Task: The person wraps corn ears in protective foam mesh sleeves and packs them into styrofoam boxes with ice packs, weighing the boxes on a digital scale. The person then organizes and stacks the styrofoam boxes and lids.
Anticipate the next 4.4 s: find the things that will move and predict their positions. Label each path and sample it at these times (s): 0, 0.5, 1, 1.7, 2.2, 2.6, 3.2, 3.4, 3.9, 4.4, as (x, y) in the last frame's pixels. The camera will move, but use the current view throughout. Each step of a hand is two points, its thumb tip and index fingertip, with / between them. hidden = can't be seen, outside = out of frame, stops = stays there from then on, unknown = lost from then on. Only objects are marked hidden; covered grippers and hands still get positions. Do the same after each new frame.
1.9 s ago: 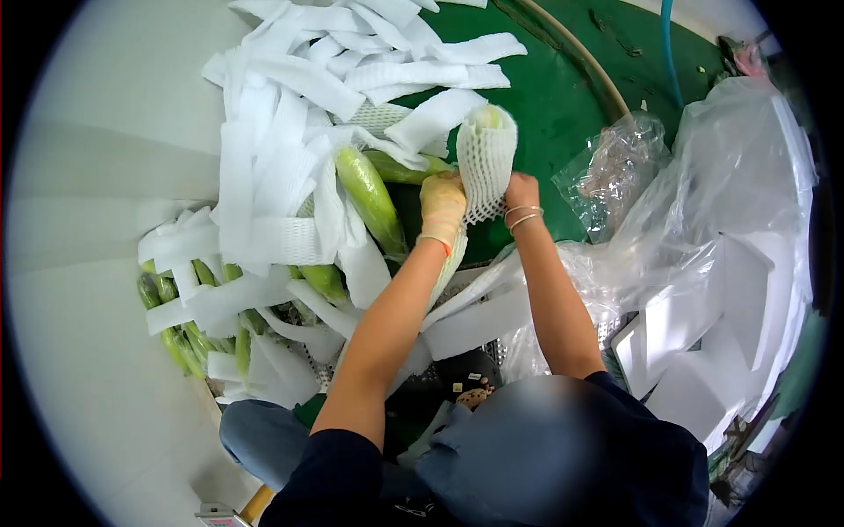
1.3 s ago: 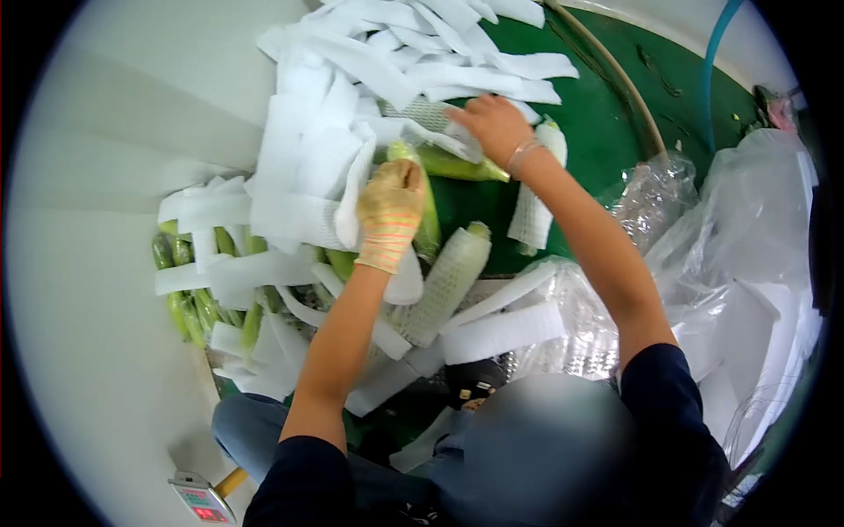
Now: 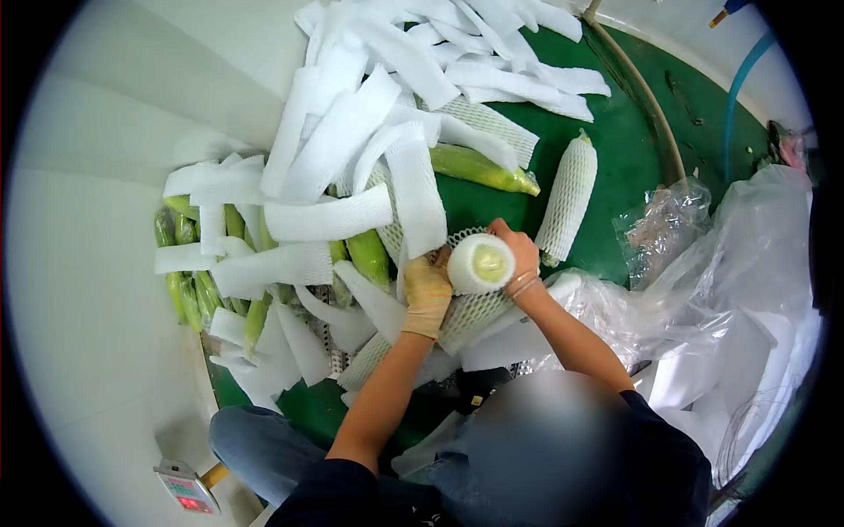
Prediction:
green corn ear: (484, 263) (477, 199) (506, 253) stops
white foam mesh sleeve: (477, 266) (477, 196) (505, 255) stops
green corn ear: (483, 169) (483, 169) (483, 169) (470, 168) (432, 112) (508, 158) (474, 251) (459, 254) (413, 263) (413, 263)
white foam mesh sleeve: (475, 141) (473, 123) (569, 213) (518, 271) (441, 122) (505, 154) (474, 247) (460, 250) (414, 260) (414, 260)
white styrofoam box: hidden hidden hidden hidden hidden (558, 509) (558, 509) (558, 509) (297, 496) (282, 494)
left hand: (442, 246)/(441, 242) (495, 240)/(455, 212) (508, 183)/(510, 174) (494, 224)/(483, 190) (432, 106)/(426, 106) (512, 168)/(503, 156) (464, 276)/(467, 246) (373, 429)/(350, 390) (260, 525)/(262, 521) (254, 498)/(241, 490)
right hand: (484, 239)/(494, 229) (491, 143)/(510, 134) (521, 164)/(511, 167) (488, 211)/(517, 223) (470, 104)/(475, 123) (514, 177)/(490, 188) (540, 513)/(548, 516) (566, 488)/(563, 502) outside (508, 374)/(517, 371)

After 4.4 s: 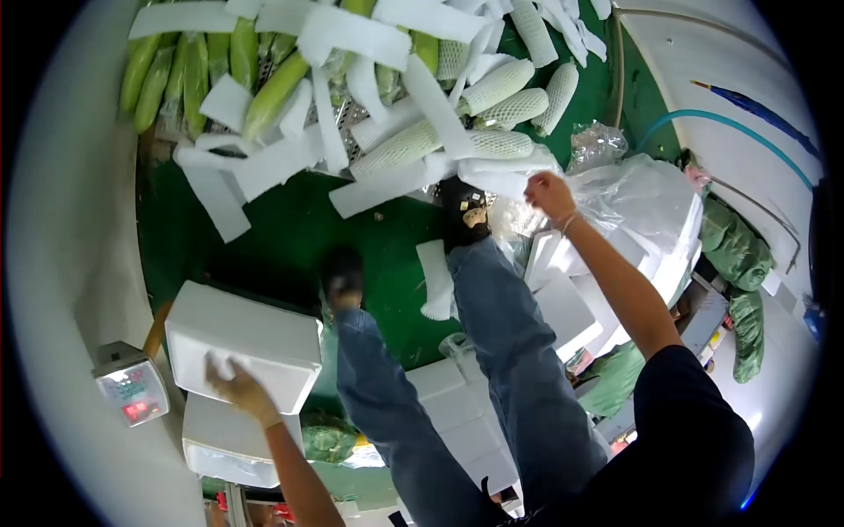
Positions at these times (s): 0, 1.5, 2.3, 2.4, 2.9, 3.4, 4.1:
green corn ear: (557, 99) (557, 99) (557, 99) (557, 99) (557, 99) (563, 98) (290, 386)
white foam mesh sleeve: (557, 100) (557, 100) (557, 100) (557, 100) (557, 100) (564, 99) (293, 388)
green corn ear: (512, 109) (259, 382) hidden hidden hidden hidden hidden
white foam mesh sleeve: (510, 111) (262, 384) hidden hidden hidden hidden hidden
green corn ear: (497, 86) (272, 390) hidden hidden hidden hidden hidden
white foam mesh sleeve: (498, 84) (275, 393) hidden hidden hidden hidden hidden
corn ear in foam sleeve: (397, 150) (258, 412) hidden hidden hidden hidden hidden
corn ear in foam sleeve: (497, 145) (497, 145) (497, 145) (497, 145) (497, 133) (563, 86) (282, 409)
corn ear in foam sleeve: (533, 32) (533, 32) (533, 32) (533, 32) (523, 23) (575, 108) (307, 380)
left hand: (236, 356)/(215, 351) (283, 436)/(251, 399) (447, 271)/(444, 249) (528, 177)/(526, 160) (507, 123)/(503, 139) (571, 98)/(558, 93) (307, 424)/(293, 405)
right hand: (528, 183)/(528, 184) (290, 422)/(255, 370) (524, 184)/(526, 164) (566, 136)/(572, 122) (520, 28)/(541, 20) (581, 101)/(572, 101) (307, 407)/(293, 360)

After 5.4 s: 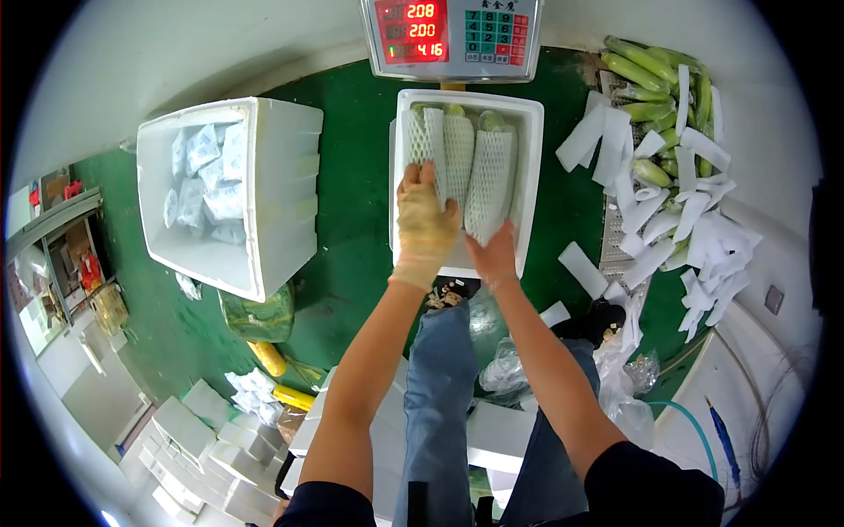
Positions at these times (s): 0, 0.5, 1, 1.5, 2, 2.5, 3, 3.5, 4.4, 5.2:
corn ear in foam sleeve: (423, 155) (431, 151) (431, 172) (431, 172) (431, 172) (431, 172) (435, 174) hidden hidden hidden
corn ear in foam sleeve: (491, 178) (505, 154) (506, 178) (506, 178) (506, 178) (506, 178) (508, 193) hidden hidden hidden
white styrofoam box: (468, 182) (468, 182) (468, 182) (468, 182) (468, 182) (468, 182) (477, 198) outside outside hidden
white styrofoam box: (506, 440) (506, 440) (506, 440) (506, 440) (506, 440) (506, 440) (506, 440) (506, 440) (506, 440) (529, 445)
white ice pack: hidden hidden hidden (225, 213) (194, 229) (465, 247) (462, 241) hidden hidden hidden
white foam mesh sleeve: (554, 314) (554, 314) (554, 314) (554, 314) (554, 314) (554, 314) (554, 314) (554, 314) (554, 314) (536, 335)
left hand: (448, 203)/(427, 167) (452, 191)/(429, 159) (398, 363)/(388, 345) (300, 293)/(310, 297) (347, 326)/(347, 311) (359, 327)/(364, 324) (405, 138)/(413, 137) (379, 515)/(381, 496) (373, 485)/(388, 473) (530, 328)/(528, 320)
right hand: (476, 237)/(509, 218) (470, 193)/(492, 159) (365, 239)/(362, 199) (232, 213)/(224, 200) (212, 248)/(185, 210) (446, 260)/(451, 231) (495, 262)/(514, 270) outside outside (532, 454)/(531, 459)

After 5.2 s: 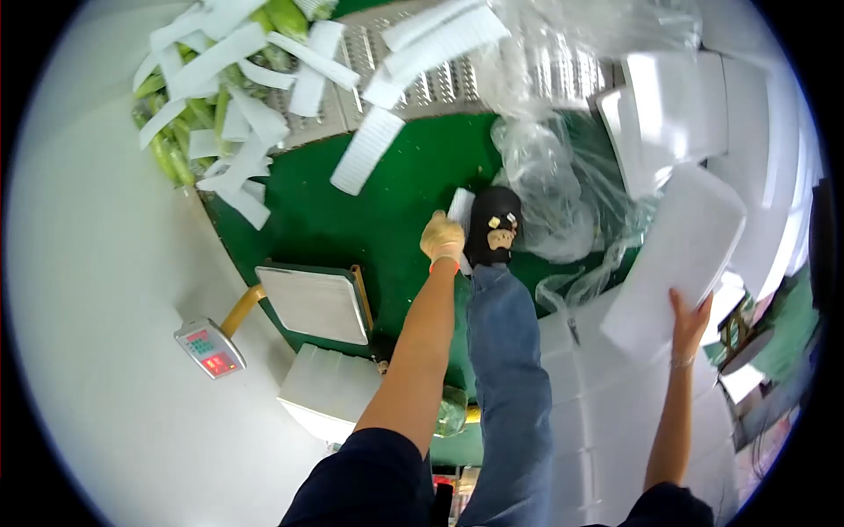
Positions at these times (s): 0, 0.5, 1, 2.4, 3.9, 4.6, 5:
white styrofoam box: (675, 261) (523, 236) (305, 314) (258, 296) stops
bunch of white foam sleeves: (240, 184) (240, 184) (240, 184) (230, 165) (282, 66) (230, 118) (230, 118)
green corn ear: hidden hidden hidden (226, 108) (226, 108) (268, 126) (232, 142)
white foam mesh sleeve: hidden hidden hidden hidden hidden (334, 91) (256, 109)
left hand: (449, 225)/(443, 222) (308, 216)/(306, 179) (284, 357)/(290, 354) (228, 182)/(236, 172) (357, 80)/(323, 52) (262, 113)/(257, 120) (241, 152)/(236, 142)
right hand: (677, 289)/(698, 279) (459, 361)/(493, 349) (285, 445)/(275, 424) (231, 166)/(229, 165) outside (344, 89)/(328, 83) (262, 112)/(260, 106)

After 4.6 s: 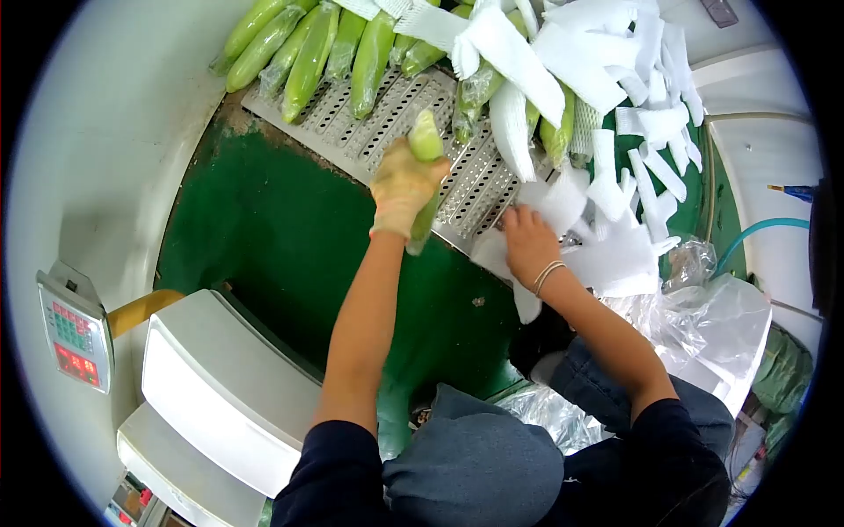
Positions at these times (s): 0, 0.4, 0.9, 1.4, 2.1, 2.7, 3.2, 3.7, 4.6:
green corn ear: (423, 178) (421, 164) (409, 186) (400, 265) (409, 206) (286, 235) stops
white foam mesh sleeve: (527, 237) (524, 200) (431, 98) (404, 275) (408, 202) (285, 240) stops
green corn ear: (475, 95) (475, 95) (475, 95) (475, 95) (475, 95) (475, 95) (488, 77) (504, 134) (453, 183)
white foam mesh sleeve: hidden hidden hidden hidden hidden (548, 167) (493, 66) (432, 259) (452, 188)
left hand: (444, 162)/(413, 152) (420, 191)/(415, 165) (389, 89)/(379, 89) (367, 238)/(367, 248) (429, 258)/(387, 216) (374, 238)/(346, 214) (483, 20)/(487, 21) (478, 169)/(489, 161) (428, 195)/(425, 181)
right hand: (520, 236)/(513, 214) (505, 195)/(495, 178) (427, 94)/(428, 87) (427, 237)/(428, 247) (441, 234)/(427, 241) (547, 102)/(555, 68) (531, 76)/(516, 74) (518, 188)/(525, 187) (458, 208)/(457, 206)

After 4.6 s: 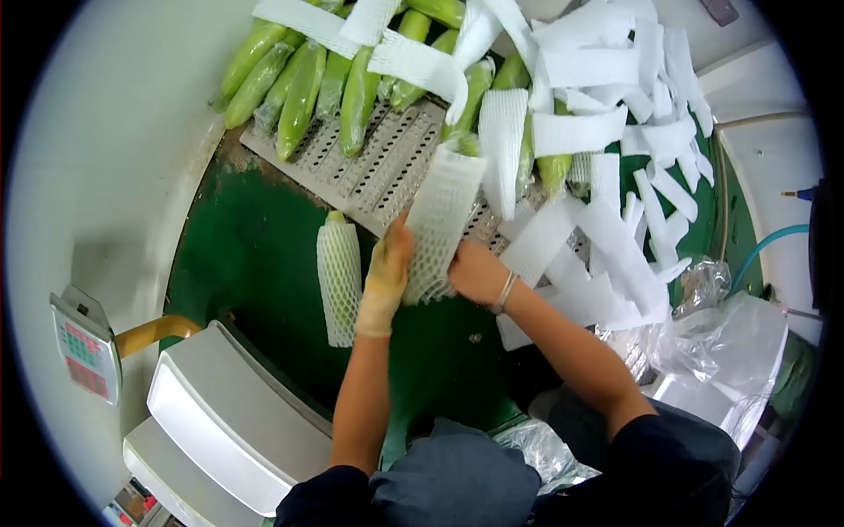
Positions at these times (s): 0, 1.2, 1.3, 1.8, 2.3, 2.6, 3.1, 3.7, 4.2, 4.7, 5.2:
green corn ear: (443, 221) (369, 253) (369, 253) (369, 253) (369, 253) (369, 253) (369, 253) (369, 253) (369, 253) hidden hidden
white foam mesh sleeve: (442, 227) (366, 257) (366, 257) (366, 257) (366, 257) (366, 257) (366, 257) (366, 257) (366, 257) hidden hidden
green corn ear: (468, 103) (476, 86) (474, 96) (404, 245) (367, 256) (373, 273) stops
white foam mesh sleeve: (418, 69) (482, 149) (491, 176) (413, 258) (365, 250) (373, 275) stops
green corn ear: (359, 103) (359, 103) (359, 103) (359, 103) (359, 103) (359, 103) (359, 103) (420, 228) (472, 234) (336, 277) (352, 278)
white foam mesh sleeve: (501, 148) (501, 148) (501, 148) (501, 148) (437, 133) (421, 160) (408, 94) (365, 344) (464, 236) (339, 282) (353, 281)
white foam mesh sleeve: hidden hidden hidden hidden hidden hidden hidden (536, 242) (536, 242) (534, 243) (571, 162)
left hand: (415, 237)/(414, 221) (449, 102)/(451, 115) (469, 128)/(459, 135) (415, 232)/(423, 218) (367, 256)/(365, 231) (347, 286)/(305, 274) (339, 102)/(341, 97) (396, 234)/(397, 226) (430, 217)/(419, 192) (340, 281)/(304, 266) (530, 138)/(530, 132)
right hand: (446, 249)/(447, 245) (481, 136)/(492, 140) (472, 152)/(482, 157) (446, 203)/(441, 215) (437, 171)/(449, 161) (438, 123)/(443, 98) (376, 87)/(369, 89) (418, 219)/(428, 225) (432, 227)/(423, 218) (523, 281)/(497, 269) (557, 170)/(553, 164)

